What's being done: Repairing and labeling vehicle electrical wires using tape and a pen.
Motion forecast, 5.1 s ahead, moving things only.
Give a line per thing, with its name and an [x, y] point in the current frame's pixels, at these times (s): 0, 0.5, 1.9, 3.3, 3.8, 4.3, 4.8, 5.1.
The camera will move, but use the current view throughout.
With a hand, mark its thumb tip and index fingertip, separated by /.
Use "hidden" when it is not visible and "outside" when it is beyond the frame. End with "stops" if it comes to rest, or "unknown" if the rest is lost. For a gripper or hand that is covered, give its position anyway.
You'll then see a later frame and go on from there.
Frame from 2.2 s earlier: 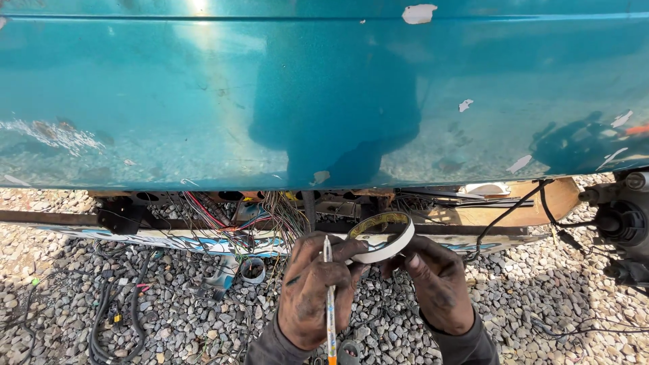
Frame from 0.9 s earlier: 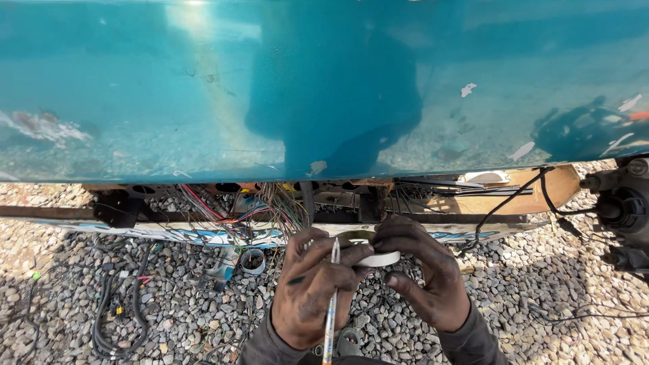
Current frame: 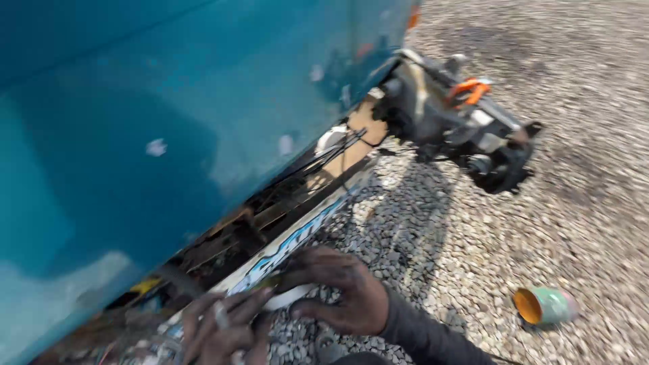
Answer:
white masking tape roll: [284, 293] [264, 297] [242, 291] [243, 340] [246, 342] stops
pen with orange end: [230, 338] outside outside outside outside outside stops
left hand: [290, 303]/[273, 321] [251, 323]/[209, 353] [263, 322]/[226, 342] outside outside outside outside outside
right hand: [296, 313]/[285, 282] [286, 299]/[276, 282] [270, 314]/[257, 286] outside/[239, 338] outside/[241, 338] outside/[239, 340] outside/[241, 340] outside/[244, 340]

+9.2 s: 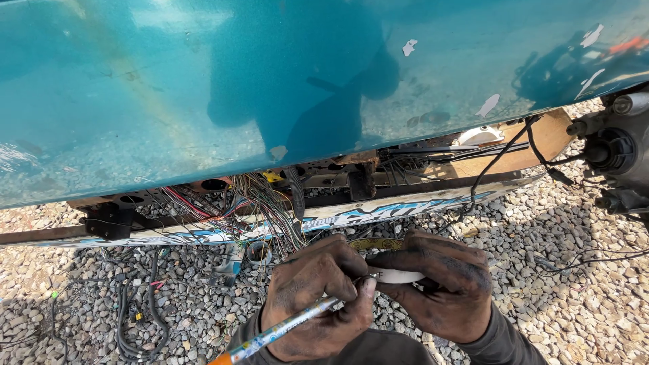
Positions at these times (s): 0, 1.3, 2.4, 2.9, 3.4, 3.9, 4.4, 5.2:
pen with orange end: [285, 326] [292, 327] [295, 326] stops

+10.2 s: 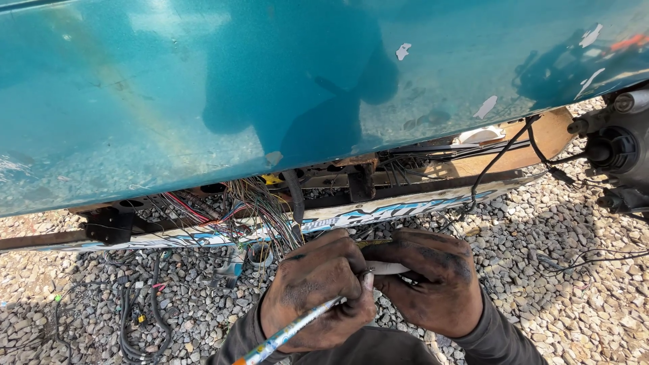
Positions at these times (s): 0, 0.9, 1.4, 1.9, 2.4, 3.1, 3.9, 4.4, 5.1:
pen with orange end: [295, 327] [295, 328] [293, 328] [291, 328] [291, 329] [285, 316] [289, 324] [288, 325] [288, 319]
left hand: [373, 283]/[350, 293] [374, 285]/[349, 295] [373, 284]/[348, 293] [374, 283]/[350, 296] [371, 289]/[348, 299] [373, 275]/[345, 285] [373, 280]/[345, 272] [374, 282]/[346, 293] [372, 289]/[344, 294]

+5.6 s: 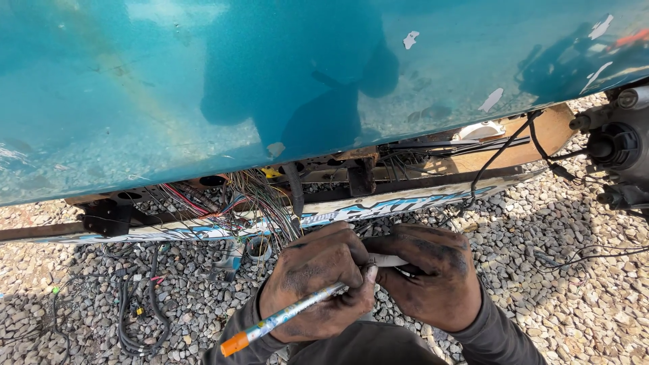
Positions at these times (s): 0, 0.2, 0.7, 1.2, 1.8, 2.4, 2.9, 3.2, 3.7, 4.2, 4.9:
white masking tape roll: [382, 254] [382, 254] [381, 254] [382, 252] [406, 246] [400, 241] [404, 232] [404, 233] [403, 233] [397, 236] [393, 240]
pen with orange end: [290, 310] [290, 307] [292, 307] [294, 301] [337, 275] [343, 280] [354, 277] [351, 277] [347, 277] [340, 277] [361, 286]
left hand: [376, 279]/[348, 284] [375, 278]/[347, 284] [375, 276]/[346, 284] [374, 275]/[346, 282] [378, 252]/[371, 240] [372, 252]/[363, 251] [372, 254]/[370, 244] [367, 251]/[366, 247] [370, 248]/[358, 232] [367, 252]/[353, 246] [373, 267]/[371, 260]
right hand: [365, 270]/[371, 244] [365, 268]/[370, 244] [371, 267]/[371, 243] [371, 263]/[372, 242] [402, 260]/[413, 240] [404, 277]/[402, 260] [389, 272]/[395, 257] [385, 271]/[390, 255] [383, 272]/[389, 254] [380, 275]/[385, 256] [377, 279]/[381, 261]

